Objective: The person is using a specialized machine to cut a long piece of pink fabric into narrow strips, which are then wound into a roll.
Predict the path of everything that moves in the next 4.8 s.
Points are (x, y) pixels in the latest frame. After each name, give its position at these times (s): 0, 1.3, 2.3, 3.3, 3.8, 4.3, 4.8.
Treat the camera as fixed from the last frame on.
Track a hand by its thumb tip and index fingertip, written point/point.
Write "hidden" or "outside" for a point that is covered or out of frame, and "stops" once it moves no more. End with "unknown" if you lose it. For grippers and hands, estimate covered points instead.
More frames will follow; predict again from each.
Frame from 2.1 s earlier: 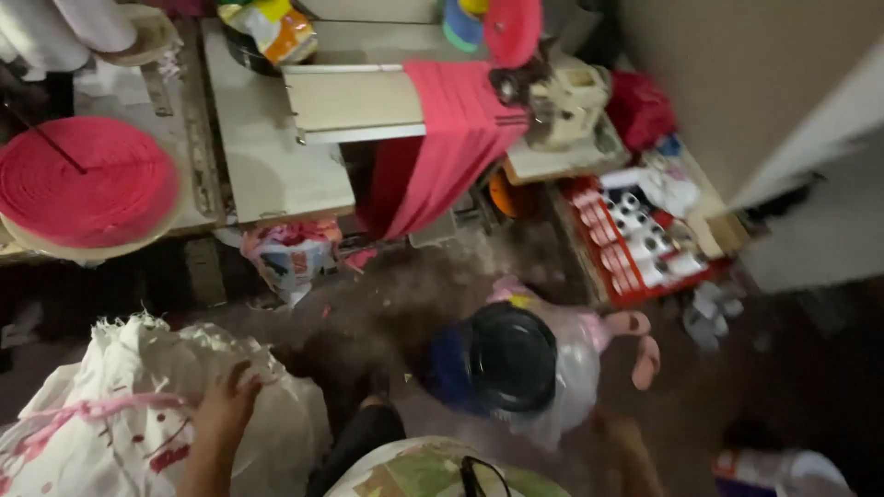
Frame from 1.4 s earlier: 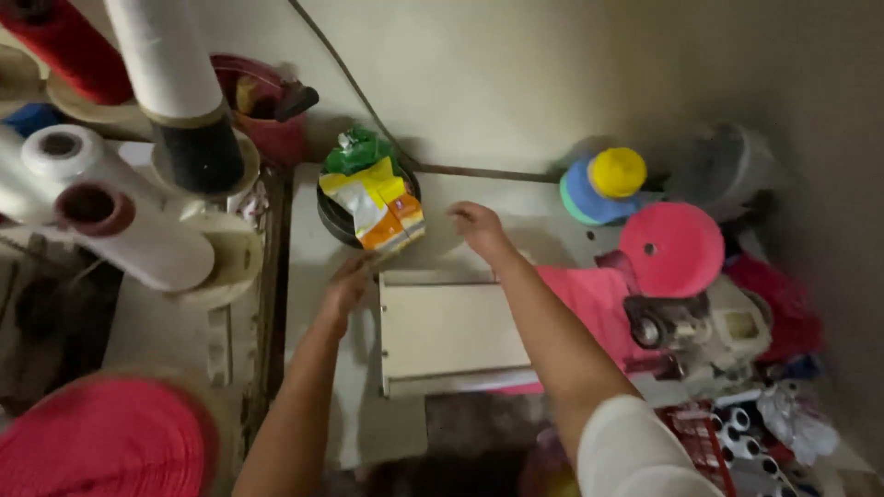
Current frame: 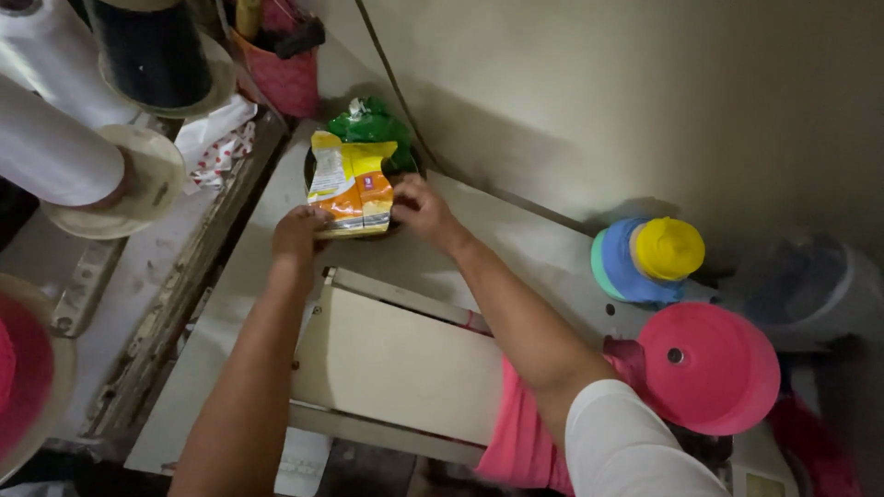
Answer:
pink fabric: (529, 431) (529, 431) (529, 431) (535, 428) (531, 472) (521, 452) (521, 461)
yellow and orange snack bag: (351, 186) (357, 193) (386, 271) stops
left hand: (331, 217)/(328, 214) (330, 235)/(335, 220) outside (478, 480)/(466, 458) outside/(438, 495) outside/(440, 492) outside
right hand: (387, 205)/(385, 187) (407, 187)/(410, 190) outside outside outside outside outside

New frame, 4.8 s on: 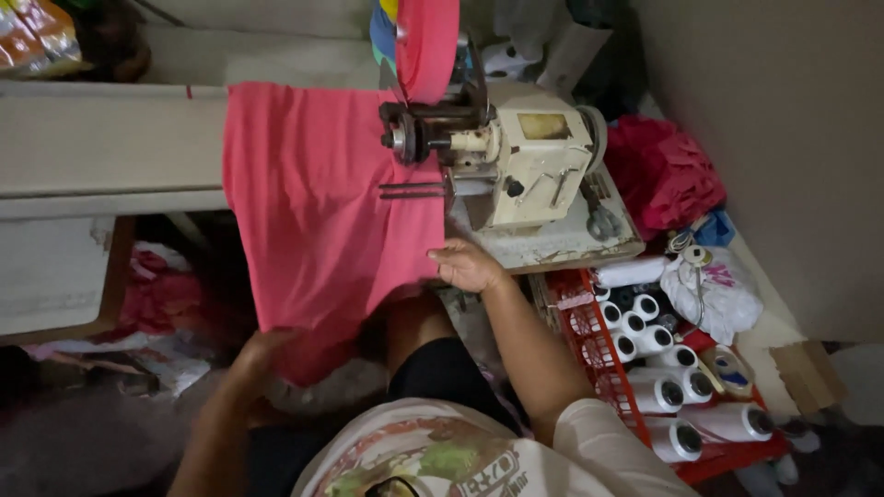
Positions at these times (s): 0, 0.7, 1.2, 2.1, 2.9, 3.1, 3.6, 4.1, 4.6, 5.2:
pink fabric: (331, 221) (333, 223) (334, 213) (328, 211) (328, 211) (327, 209) (317, 205) (324, 205) (330, 210) (331, 206)
left hand: (296, 358)/(296, 336) (297, 345)/(301, 338) (305, 325)/(296, 316) (284, 284)/(283, 269) (298, 320)/(294, 320) (295, 301)/(288, 297) (292, 288)/(286, 281) (295, 277)/(285, 270) (296, 304)/(298, 297) (302, 271)/(307, 270)
right hand: (426, 255)/(422, 252) (425, 254)/(426, 260) (421, 255)/(423, 260) (425, 250)/(415, 251) (427, 246)/(414, 243) (426, 251)/(413, 247) (422, 246)/(407, 238) (420, 243)/(403, 237) (426, 238)/(410, 233) (426, 237)/(410, 230)

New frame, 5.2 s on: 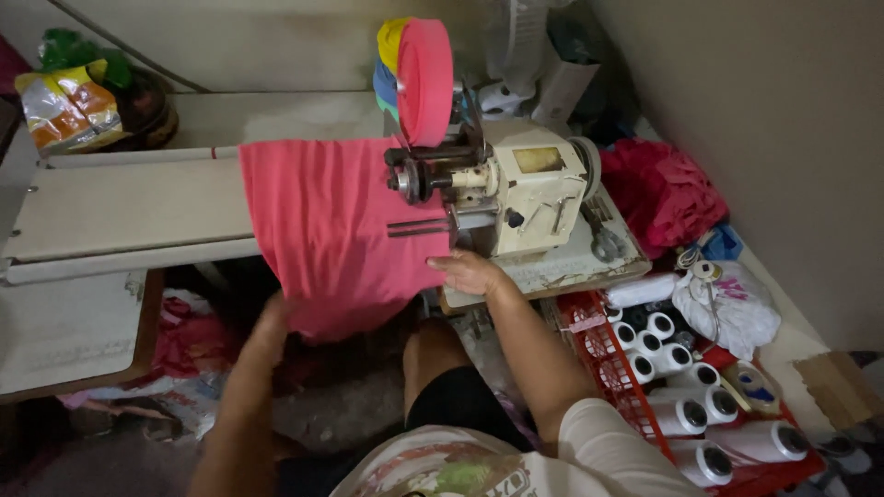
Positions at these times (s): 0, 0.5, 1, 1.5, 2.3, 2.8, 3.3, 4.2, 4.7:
left hand: (314, 301)/(319, 300) (299, 284)/(305, 287) (307, 293)/(311, 291) (303, 301)/(296, 295) (294, 291)/(287, 293) (293, 287)/(290, 289) (292, 291)/(292, 282) (299, 305)/(293, 294) (303, 319)/(302, 311)

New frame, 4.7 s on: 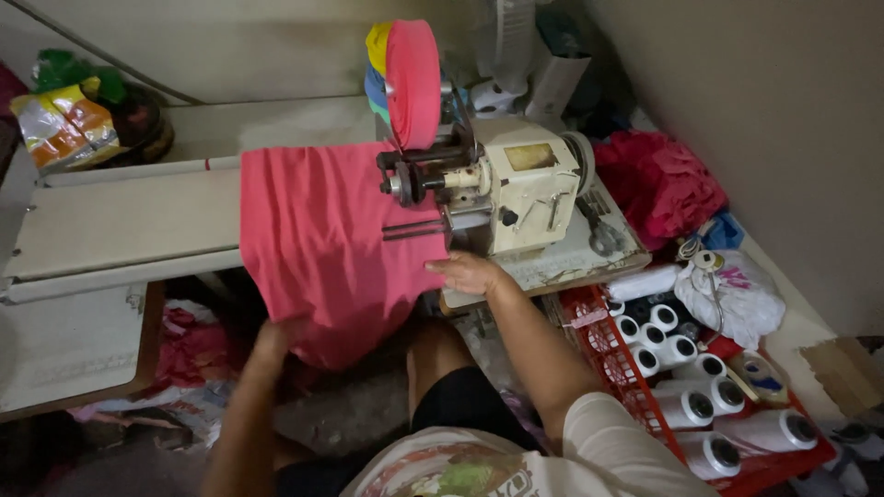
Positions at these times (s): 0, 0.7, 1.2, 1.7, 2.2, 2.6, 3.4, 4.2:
left hand: (307, 322)/(306, 314) (313, 327)/(303, 322) (304, 315)/(302, 306) (276, 303)/(277, 296) (294, 312)/(295, 300) (294, 306)/(298, 303) (313, 325)/(309, 322) (309, 313)/(316, 314)

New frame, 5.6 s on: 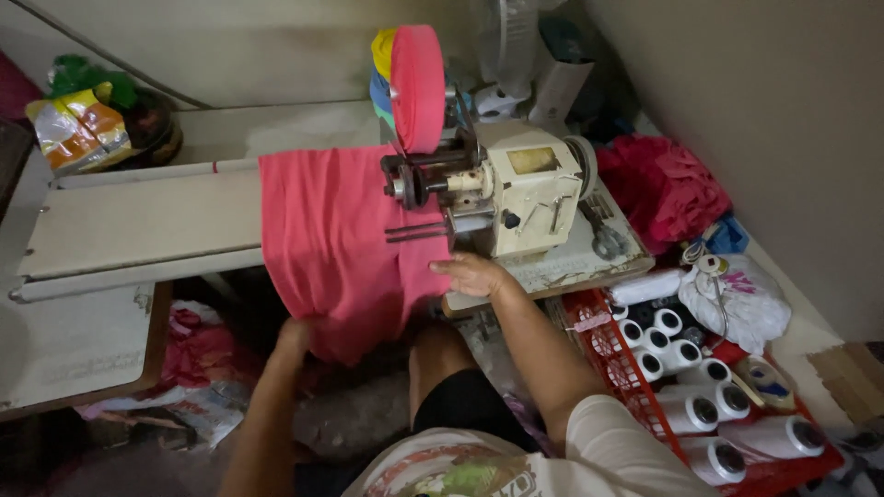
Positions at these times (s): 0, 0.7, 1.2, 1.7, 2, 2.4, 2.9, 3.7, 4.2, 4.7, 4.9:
left hand: (320, 308)/(315, 310) (303, 283)/(305, 280) (316, 307)/(305, 302) (296, 282)/(298, 283) (315, 307)/(305, 307) (296, 279)/(298, 275) (310, 289)/(308, 285) (315, 313)/(309, 319) (298, 295)/(295, 280) (302, 308)/(304, 303) (293, 305)/(297, 304)

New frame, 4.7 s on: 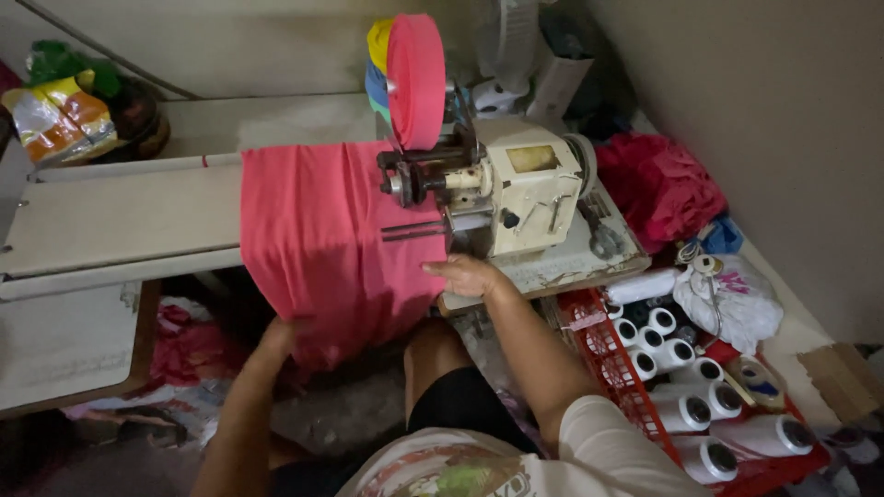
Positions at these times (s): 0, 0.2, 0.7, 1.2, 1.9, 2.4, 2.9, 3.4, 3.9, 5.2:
left hand: (297, 306)/(299, 301) (289, 304)/(292, 302) (292, 277)/(290, 277) (306, 315)/(299, 304) (307, 309)/(301, 305) (302, 292)/(293, 283) (315, 313)/(309, 304) (310, 315)/(306, 303) (284, 288)/(283, 281) (287, 290)/(293, 287)

